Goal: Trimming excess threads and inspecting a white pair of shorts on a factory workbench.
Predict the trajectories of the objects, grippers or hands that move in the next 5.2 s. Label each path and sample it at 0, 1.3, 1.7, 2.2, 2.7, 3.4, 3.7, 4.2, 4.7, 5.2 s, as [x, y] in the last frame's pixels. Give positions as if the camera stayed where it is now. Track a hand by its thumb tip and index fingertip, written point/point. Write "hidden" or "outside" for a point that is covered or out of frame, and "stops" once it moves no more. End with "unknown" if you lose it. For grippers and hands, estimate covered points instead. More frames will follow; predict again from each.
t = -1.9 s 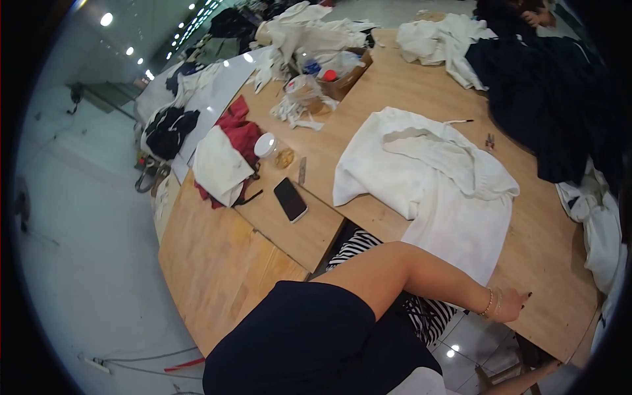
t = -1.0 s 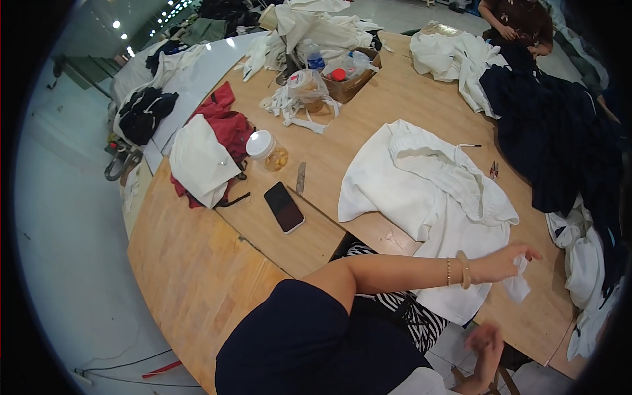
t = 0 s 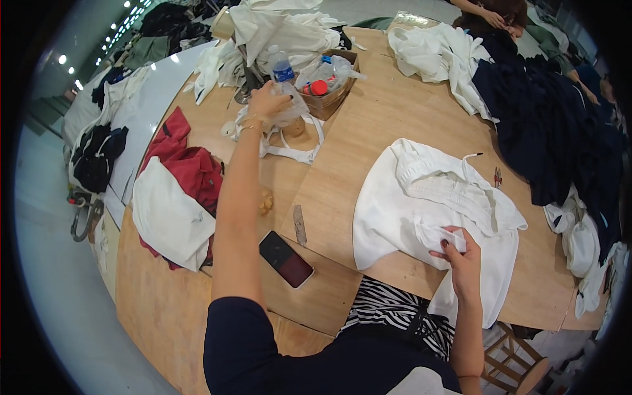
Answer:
white tissue: [439, 238] [381, 116] [369, 152] [370, 167] [371, 180] [380, 180] [384, 179] [378, 186] [390, 173] [363, 156]
iced coffee cup in clear plastic bag: [288, 114] [350, 151] [340, 148] [352, 193] [330, 138] [301, 124] [305, 125] [297, 119] stops
left hand: [287, 99]/[272, 81] [341, 133]/[339, 84] [335, 137]/[333, 79] [334, 207]/[363, 121] [338, 135]/[336, 75] [307, 114]/[290, 90] [308, 119]/[290, 89] [383, 179]/[391, 157] [385, 187]/[388, 178] [356, 153]/[355, 135]
right hand: [447, 241]/[443, 229] [393, 147]/[389, 126] [377, 157]/[362, 148] [371, 199]/[350, 207] [389, 173]/[369, 168] [404, 177]/[390, 168] [405, 178]/[396, 167] [400, 171]/[402, 170] [405, 145]/[407, 139] [383, 168]/[386, 153]

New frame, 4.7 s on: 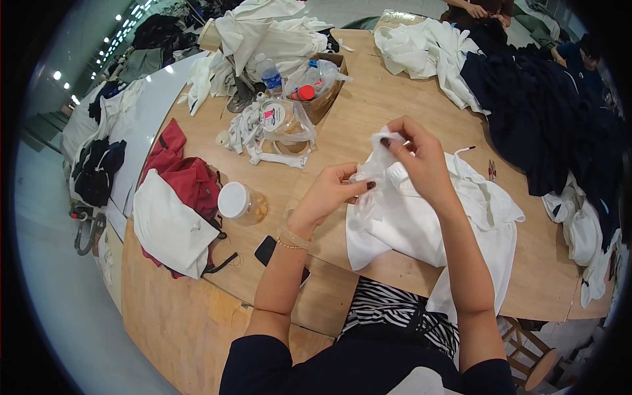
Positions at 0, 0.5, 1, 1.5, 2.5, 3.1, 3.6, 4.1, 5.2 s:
white tissue: [375, 173] [345, 158] [282, 93] [288, 69] [284, 102] [283, 100] [283, 88] [282, 93] [284, 94]
left hand: [371, 188]/[375, 178] [340, 156]/[339, 137] [282, 92]/[275, 79] [284, 71]/[281, 62] [285, 103]/[284, 100] [281, 98]/[281, 92] [283, 86]/[278, 76] [279, 96]/[281, 88] [281, 89]/[284, 86]
right hand: [387, 144]/[389, 138] [367, 168]/[370, 153] [297, 86]/[299, 82] [300, 69]/[300, 59] [296, 102]/[298, 87] [296, 104]/[298, 92] [294, 83]/[295, 79] [294, 88]/[293, 81] [298, 89]/[297, 86]

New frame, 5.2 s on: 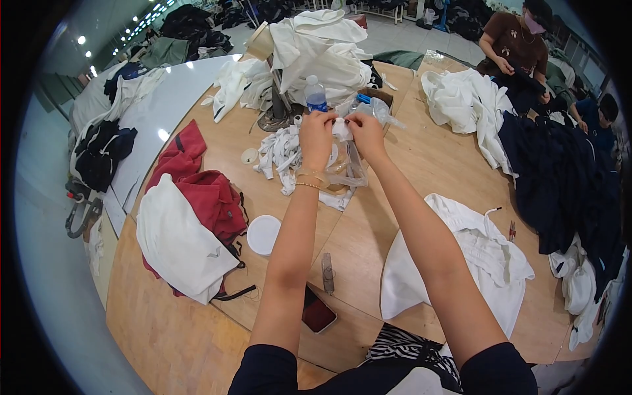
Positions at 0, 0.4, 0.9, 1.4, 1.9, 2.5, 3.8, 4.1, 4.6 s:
white drawstring shorts: [469, 257] [469, 257] [469, 257] [469, 257] [469, 257] [469, 257] [469, 257] [469, 257] [471, 283]
left hand: [331, 121]/[334, 118] [332, 130]/[332, 119] [327, 118]/[332, 110] [332, 126]/[332, 122] [330, 130]/[332, 125] [328, 130]/[329, 124] [372, 384]/[383, 384] [441, 307]/[444, 304] [476, 248]/[475, 237]
right hand: [348, 124]/[346, 120] [347, 126]/[348, 118] [352, 115]/[348, 109] [341, 128]/[339, 124] [342, 133]/[338, 123] [342, 130]/[339, 127] outside [519, 293]/[516, 292] [509, 225]/[513, 223]

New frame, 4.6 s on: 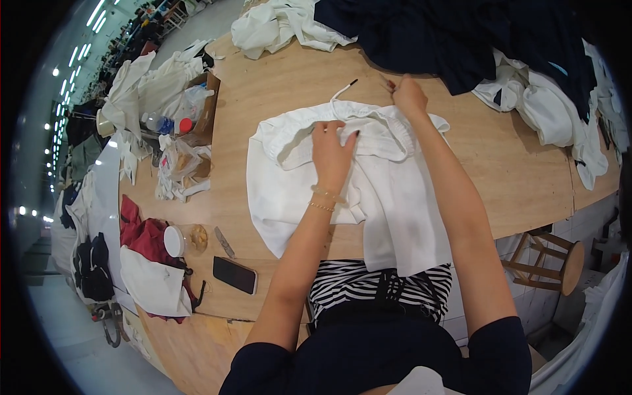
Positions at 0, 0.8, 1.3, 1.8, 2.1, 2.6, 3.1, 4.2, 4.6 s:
white drawstring shorts: [354, 180] [357, 197] [358, 202] [362, 198] [361, 199] [360, 202] [358, 200] stops
red thread snips: [391, 87] [365, 178] [355, 184] [382, 159] [386, 179] stops
left hand: [351, 138]/[341, 128] [332, 189]/[335, 180] [334, 196]/[339, 190] [343, 171]/[348, 168] [341, 179]/[342, 168] [346, 182]/[344, 171] stops
right hand: [395, 89]/[401, 84] [375, 180]/[364, 171] [368, 182]/[362, 172] [382, 171]/[380, 174] [386, 181]/[391, 182] [382, 182]/[388, 178] stops

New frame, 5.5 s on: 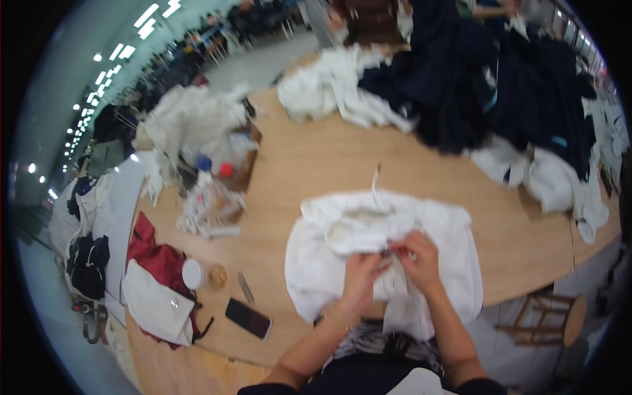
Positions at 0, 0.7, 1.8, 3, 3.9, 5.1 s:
white drawstring shorts: [385, 259] [372, 248] [385, 263] stops
red thread snips: [400, 252] [417, 242] [413, 256] [411, 253] [413, 251] [400, 263]
left hand: [377, 252]/[378, 242] [377, 238]/[384, 236] [374, 251]/[381, 249] stops
right hand: [395, 252]/[393, 244] [408, 240]/[407, 238] [410, 262]/[423, 255] [406, 260]/[419, 250] [405, 259]/[419, 251] [404, 254]/[403, 250]

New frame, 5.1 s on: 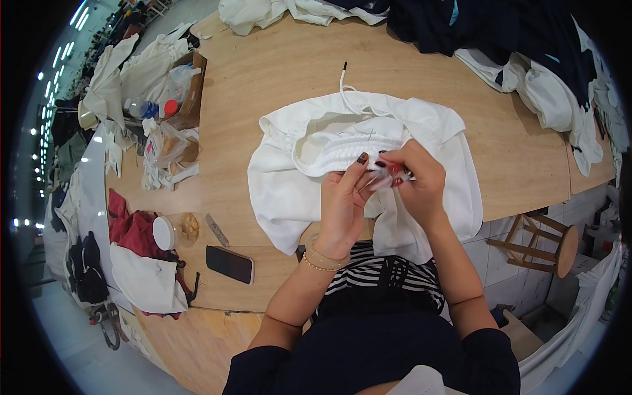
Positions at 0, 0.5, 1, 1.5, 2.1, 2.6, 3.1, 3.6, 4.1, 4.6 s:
red thread snips: [389, 175] [417, 159] [412, 161] [408, 160] [437, 140] [447, 124] [443, 129] [431, 130] [402, 162] [409, 134]
left hand: [359, 161]/[366, 158] [367, 166]/[364, 151] [369, 169]/[365, 152] [372, 170]/[369, 152] [366, 166]/[368, 153] [367, 164]/[365, 151] [368, 165]/[367, 153] [368, 163]/[368, 152] [369, 165]/[371, 153] [365, 161]/[380, 158]
right hand: [392, 163]/[390, 159] [413, 167]/[425, 154] [403, 173]/[418, 156] [400, 173]/[414, 157] [401, 157]/[406, 146] [423, 131]/[416, 137] [415, 135]/[421, 140] [424, 144]/[427, 143] [402, 169]/[417, 158] [394, 133]/[392, 124]

